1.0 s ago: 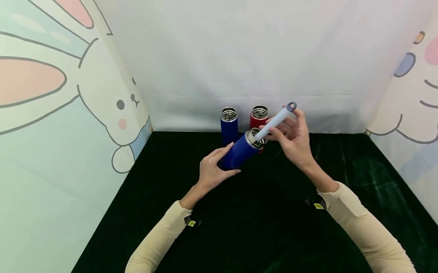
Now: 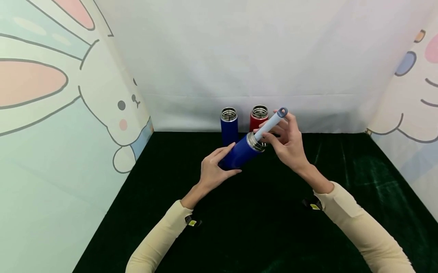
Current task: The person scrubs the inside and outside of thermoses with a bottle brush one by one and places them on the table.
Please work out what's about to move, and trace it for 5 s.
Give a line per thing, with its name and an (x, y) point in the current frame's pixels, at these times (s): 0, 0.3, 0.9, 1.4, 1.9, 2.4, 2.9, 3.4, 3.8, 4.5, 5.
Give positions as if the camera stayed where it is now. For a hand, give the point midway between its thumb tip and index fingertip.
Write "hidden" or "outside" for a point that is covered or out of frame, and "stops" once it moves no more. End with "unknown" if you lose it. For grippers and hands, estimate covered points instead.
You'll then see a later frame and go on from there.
blue thermos: (242, 152) (242, 150) (240, 150) (241, 150) (238, 150) (236, 149) (233, 148) (229, 150) (223, 144) stops
sponge bottle brush with light blue handle: (260, 133) (260, 134) (268, 126) (275, 125) (279, 121) (282, 120) (285, 119) (307, 109) (319, 106) (293, 108) (282, 113)
left hand: (238, 158) (237, 157) (234, 156) (234, 156) (230, 156) (228, 155) (228, 155) (220, 154) (216, 150) (220, 153) (217, 154)
right hand: (271, 122) (279, 115) (301, 96) (313, 93) (320, 92) (324, 91) (328, 92) (367, 84) (370, 86) (333, 84) (315, 84)

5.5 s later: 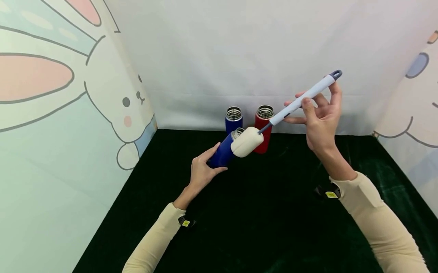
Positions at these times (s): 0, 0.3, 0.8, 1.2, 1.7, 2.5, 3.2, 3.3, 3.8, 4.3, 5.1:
blue thermos: (225, 150) (230, 152) (232, 153) (227, 149) (228, 148) (225, 154) (227, 151) (226, 149) (219, 145) (218, 148) (230, 158)
sponge bottle brush with light blue handle: (282, 114) (279, 107) (284, 105) (291, 111) (293, 115) (282, 116) (272, 119) (272, 121) (274, 142) (272, 149) (262, 124)
left hand: (223, 155) (225, 157) (224, 158) (222, 156) (223, 155) (224, 158) (223, 152) (223, 150) (216, 147) (216, 149) (224, 155)
right hand: (318, 85) (319, 81) (323, 79) (326, 82) (330, 86) (319, 91) (306, 111) (304, 114) (300, 132) (296, 138) (287, 118)

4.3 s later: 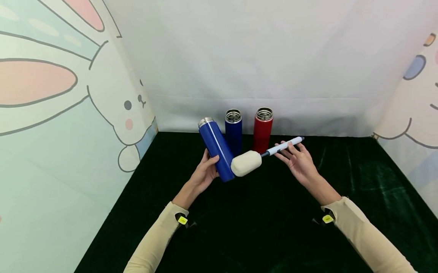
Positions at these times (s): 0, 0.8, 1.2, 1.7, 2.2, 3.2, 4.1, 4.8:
blue thermos: (218, 149) (230, 160) (227, 160) (220, 152) (221, 151) (225, 157) (229, 158) (214, 150)
sponge bottle brush with light blue handle: (272, 151) (261, 126) (260, 129) (266, 149) (271, 155) (258, 139) (258, 130) (261, 155)
left hand: (216, 150) (224, 156) (222, 156) (214, 150) (214, 151) (221, 156) (219, 156) (210, 150)
right hand: (295, 139) (286, 120) (284, 124) (287, 139) (291, 144) (278, 130) (283, 126) (282, 145)

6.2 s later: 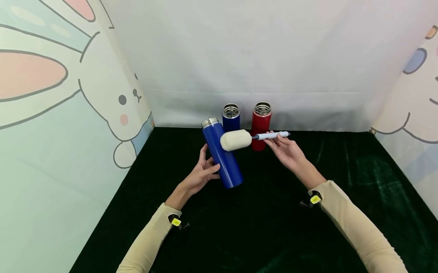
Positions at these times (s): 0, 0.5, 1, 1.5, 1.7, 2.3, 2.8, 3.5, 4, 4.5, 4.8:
blue thermos: (222, 153) (225, 156) (220, 151) (218, 149) (214, 149) (223, 149) (221, 151) (223, 154) (225, 155) (218, 148) (216, 147)
sponge bottle brush with light blue handle: (261, 136) (256, 124) (255, 136) (264, 149) (266, 150) (267, 148) (257, 137) (256, 132) (256, 128) (261, 145) (267, 152)
right hand: (280, 133) (274, 122) (272, 131) (281, 142) (283, 144) (283, 142) (273, 133) (273, 128) (274, 126) (278, 139) (283, 145)

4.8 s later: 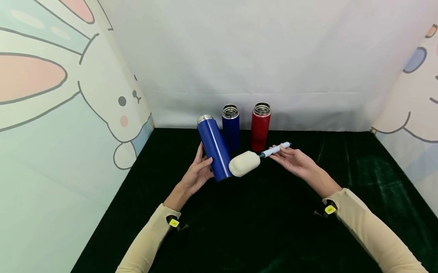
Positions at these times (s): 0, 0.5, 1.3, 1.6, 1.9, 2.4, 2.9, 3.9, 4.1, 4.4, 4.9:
blue thermos: (215, 148) (222, 150) (219, 154) (220, 155) (217, 152) (215, 149) (210, 148) (222, 159) (223, 159) (220, 156) (210, 148)
sponge bottle brush with light blue handle: (267, 152) (263, 146) (254, 129) (253, 127) (254, 132) (266, 139) (275, 148) (262, 131) (259, 128) (257, 138) (264, 150)
left hand: (207, 148) (212, 151) (213, 155) (213, 155) (212, 153) (207, 151) (204, 150) (214, 159) (213, 159) (211, 157) (206, 151)
right hand: (282, 145) (279, 139) (272, 127) (271, 126) (273, 128) (292, 135) (301, 143) (288, 128) (284, 126) (281, 133) (285, 143)

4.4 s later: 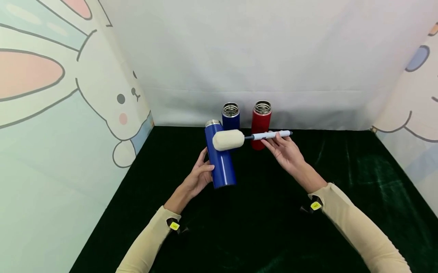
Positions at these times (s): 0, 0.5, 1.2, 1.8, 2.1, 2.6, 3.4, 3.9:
blue thermos: (220, 155) (210, 147) (217, 153) (217, 156) (213, 153) (207, 146) (202, 148) (201, 149)
sponge bottle brush with light blue handle: (257, 136) (264, 149) (262, 142) (257, 131) (259, 139) (269, 148) (271, 152) (276, 147)
left hand: (211, 156) (206, 150) (212, 156) (213, 161) (210, 156) (204, 149) (199, 149) (198, 151)
right hand: (282, 132) (285, 142) (282, 138) (279, 130) (280, 136) (292, 141) (298, 140) (304, 138)

